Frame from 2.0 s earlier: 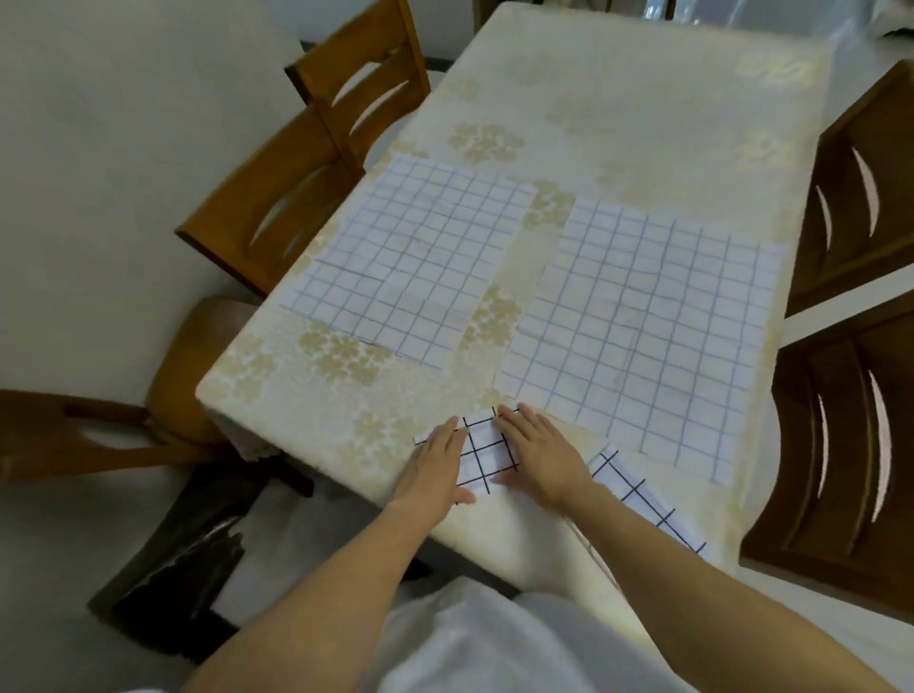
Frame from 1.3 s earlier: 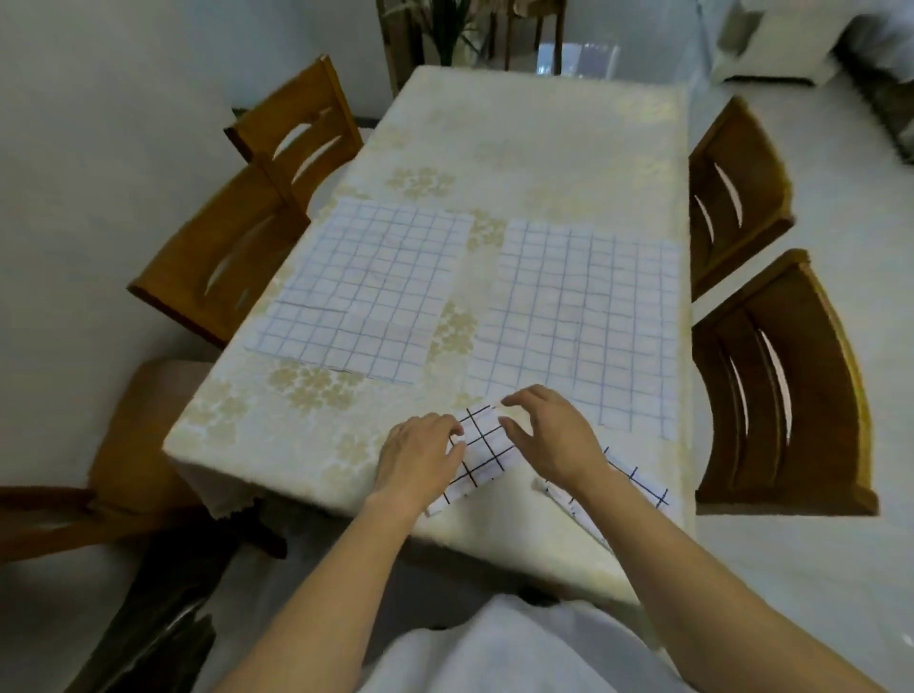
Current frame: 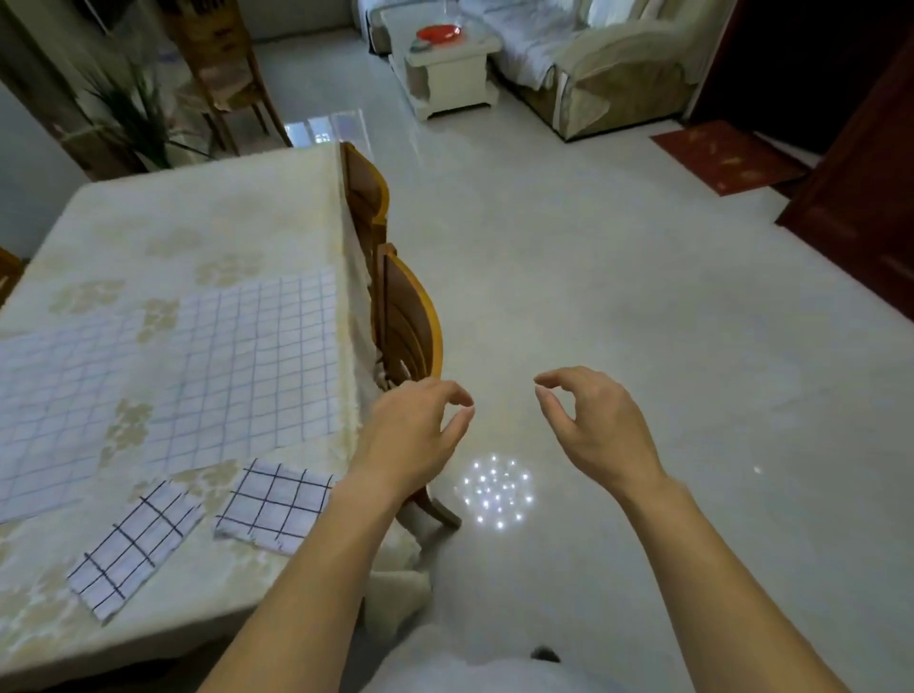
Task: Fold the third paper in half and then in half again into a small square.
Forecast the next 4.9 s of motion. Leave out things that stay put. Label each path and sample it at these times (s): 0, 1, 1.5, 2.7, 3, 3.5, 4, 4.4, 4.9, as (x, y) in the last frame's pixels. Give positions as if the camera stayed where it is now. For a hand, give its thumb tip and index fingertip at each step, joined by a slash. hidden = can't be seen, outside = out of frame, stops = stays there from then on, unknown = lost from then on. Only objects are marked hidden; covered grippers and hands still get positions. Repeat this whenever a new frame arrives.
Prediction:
left hand: (472, 402)/(472, 393) (478, 176)/(475, 178) (454, 122)/(444, 125) (358, 53)/(354, 64) (315, 50)/(310, 59) (267, 47)/(267, 57) (195, 59)/(192, 68) (154, 93)/(153, 104) (153, 99)/(156, 109)
right hand: (542, 390)/(541, 381) (516, 166)/(516, 169) (470, 98)/(467, 104) (375, 35)/(374, 40) (329, 37)/(326, 43) (272, 33)/(270, 40) (201, 41)/(199, 46) (143, 74)/(143, 81) (111, 91)/(111, 101)

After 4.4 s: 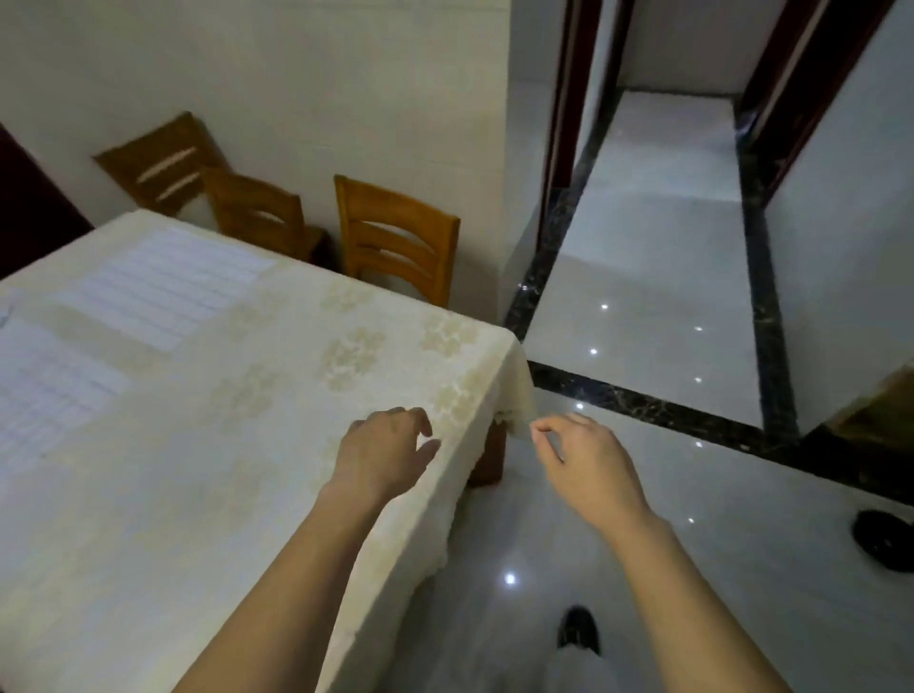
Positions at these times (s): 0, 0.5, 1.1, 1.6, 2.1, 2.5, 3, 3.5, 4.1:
white grid-patterned paper sheet: (169, 283) (169, 283) (169, 283) (169, 283) (175, 266) (178, 268) (243, 327) (251, 353) (278, 330)
left hand: (438, 435)/(426, 428) (373, 420)/(354, 421) (311, 381)/(296, 384) (254, 342)/(219, 334) (207, 320)/(172, 318) (211, 330)/(183, 329) (266, 398)/(250, 393) (264, 410)/(198, 427) (295, 389)/(290, 405)
right hand: (539, 433)/(533, 431) (426, 353)/(413, 352) (354, 345)/(349, 347) (267, 329)/(254, 319) (204, 306)/(198, 290) (217, 317)/(214, 299) (305, 397)/(300, 379) (352, 430)/(345, 412) (329, 384)/(325, 370)

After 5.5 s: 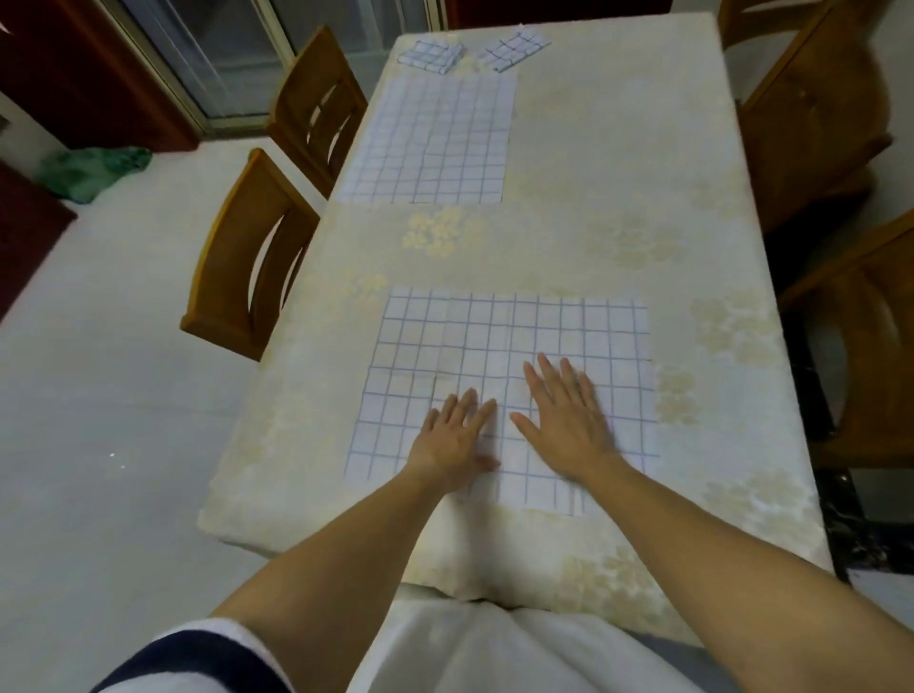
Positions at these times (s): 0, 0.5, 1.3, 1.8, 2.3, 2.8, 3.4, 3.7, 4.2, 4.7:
left hand: (495, 454)/(486, 394) (494, 398)/(477, 351) (445, 335)/(431, 305) (475, 396)/(472, 365) (454, 404)/(450, 366) (469, 444)/(456, 397) (514, 421)/(501, 351) (510, 446)/(504, 350) (511, 451)/(506, 348) (512, 449)/(506, 341)
right hand: (515, 410)/(533, 362) (549, 395)/(568, 350) (563, 332)/(588, 299) (495, 414)/(504, 375) (523, 424)/(537, 383) (568, 444)/(590, 400) (541, 402)/(554, 366) (614, 393)/(675, 370) (648, 388)/(657, 418) (648, 372)/(645, 375)

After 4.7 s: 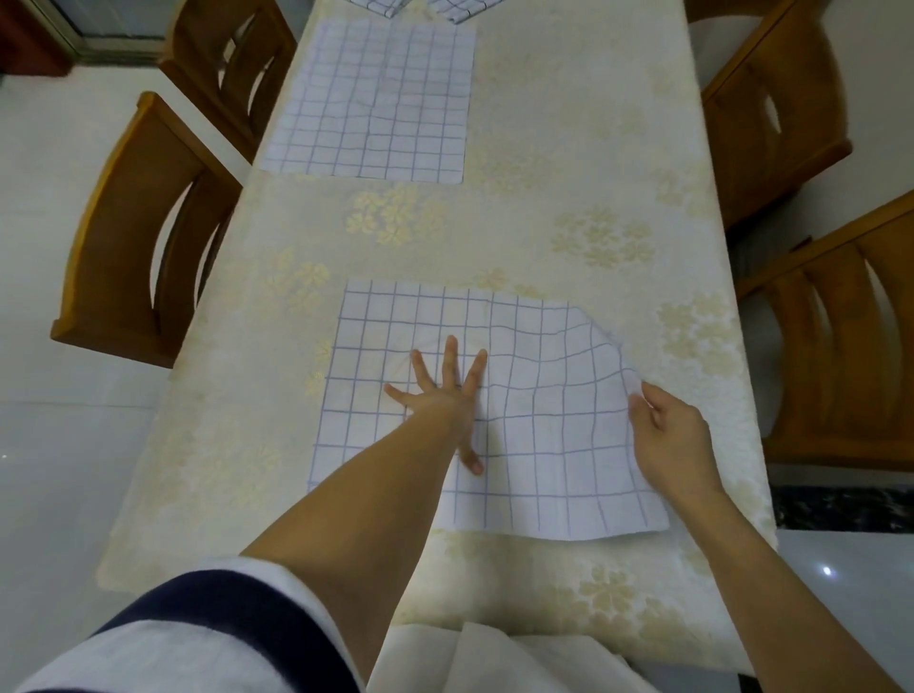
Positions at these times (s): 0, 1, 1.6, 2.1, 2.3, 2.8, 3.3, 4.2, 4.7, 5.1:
white grid-patterned paper sheet: (488, 409) (485, 403) (425, 407) (413, 407) (414, 401) (400, 396) (408, 391) stops
left hand: (482, 472)/(474, 349) (472, 438)/(481, 323) (371, 416)/(360, 358) (332, 458)/(326, 368) (322, 458)/(325, 363) (324, 442)/(311, 358) (406, 456)/(427, 390) (432, 501)/(483, 416) (437, 459)/(467, 392) (434, 400)/(488, 380)
right hand: (634, 397)/(626, 396) (576, 379)/(585, 324) (364, 371)/(375, 311) (364, 430)/(374, 364) (356, 425)/(376, 361) (347, 399)/(374, 343) (457, 398)/(466, 362) (476, 330)/(488, 288) (474, 443)/(507, 391) (457, 466)/(505, 409)

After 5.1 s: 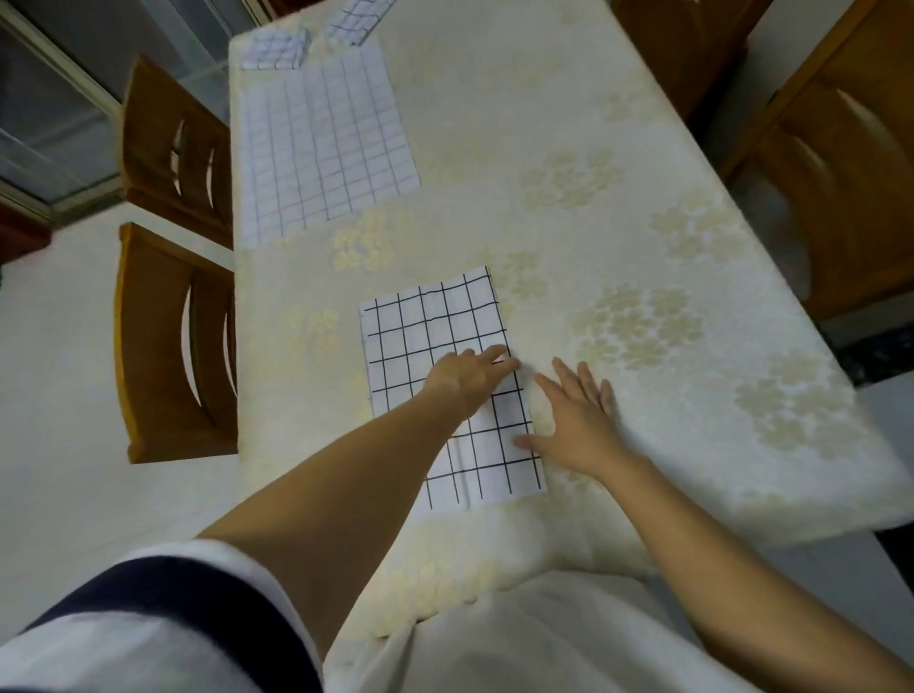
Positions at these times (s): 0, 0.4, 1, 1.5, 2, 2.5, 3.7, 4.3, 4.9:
white grid-patterned paper sheet: (447, 386) (447, 388) (483, 421) (530, 421) (514, 404) (510, 397) (511, 401) (517, 397) (501, 398)
left hand: (474, 388)/(515, 351) (510, 386)/(526, 376) (498, 352)/(485, 336) (440, 374)/(429, 371) (420, 356)/(418, 355) (517, 417)/(472, 347) (508, 425)/(466, 349) (512, 427)/(478, 335) (516, 445)/(477, 334)
right hand: (518, 439)/(542, 371) (515, 412)/(529, 410) (549, 408)/(577, 411) (559, 322)/(554, 320) (566, 304)/(558, 303) (483, 370)/(476, 329) (592, 359)/(615, 376) (607, 340)/(621, 346) (554, 332)/(551, 300)

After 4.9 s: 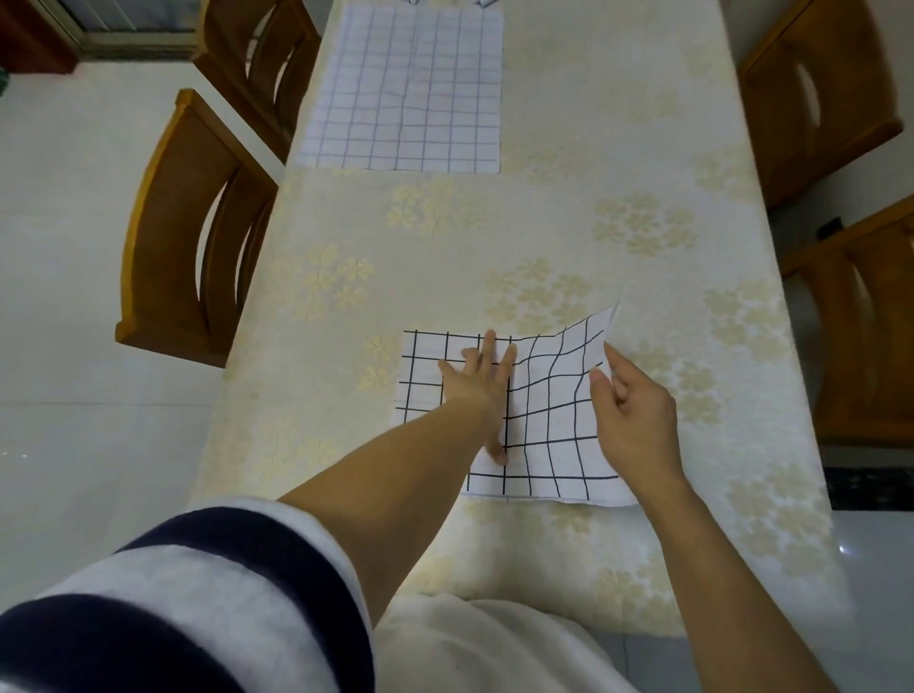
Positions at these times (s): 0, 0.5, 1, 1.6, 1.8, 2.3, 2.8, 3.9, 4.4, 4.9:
white grid-patterned paper sheet: (521, 414) (447, 415) (458, 418) stops
left hand: (508, 461)/(508, 341) (417, 405)/(421, 359) (389, 395)/(394, 376) (411, 402)/(391, 362) (473, 426)/(479, 379) (502, 466)/(509, 392) (503, 480)/(517, 405) (464, 420)/(446, 333) (484, 419)/(475, 345) (509, 506)/(503, 394)
right hand: (601, 372)/(606, 339) (453, 345)/(462, 297) (450, 420)/(460, 366) (441, 420)/(456, 365) (509, 379)/(508, 355) (520, 389)/(518, 356) (511, 377)/(519, 332) (474, 389)/(493, 338) (503, 385)/(513, 341) (504, 422)/(511, 349)

